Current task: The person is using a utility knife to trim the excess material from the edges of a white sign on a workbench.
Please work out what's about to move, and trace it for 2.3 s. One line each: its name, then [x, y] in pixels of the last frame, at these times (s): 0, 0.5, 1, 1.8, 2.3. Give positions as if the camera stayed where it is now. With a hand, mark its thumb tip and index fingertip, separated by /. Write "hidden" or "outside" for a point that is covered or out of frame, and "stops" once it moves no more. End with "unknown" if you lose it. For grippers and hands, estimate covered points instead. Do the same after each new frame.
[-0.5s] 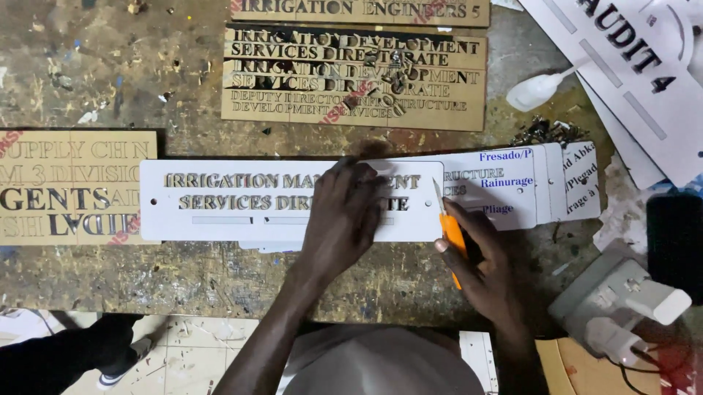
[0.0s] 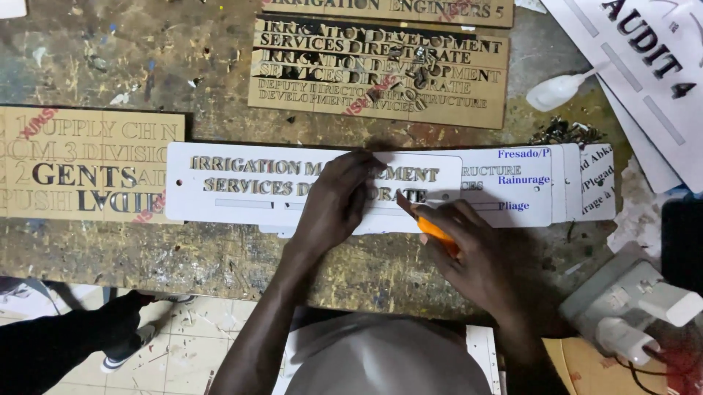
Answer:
orange utility knife: [431, 226] [421, 229] [404, 236] stops
left hand: [364, 184]/[380, 173] [366, 194]/[377, 189] stops
right hand: [427, 236]/[417, 211] [416, 238]/[400, 216] [396, 244]/[387, 218] [392, 245]/[387, 222] [389, 245]/[386, 224]

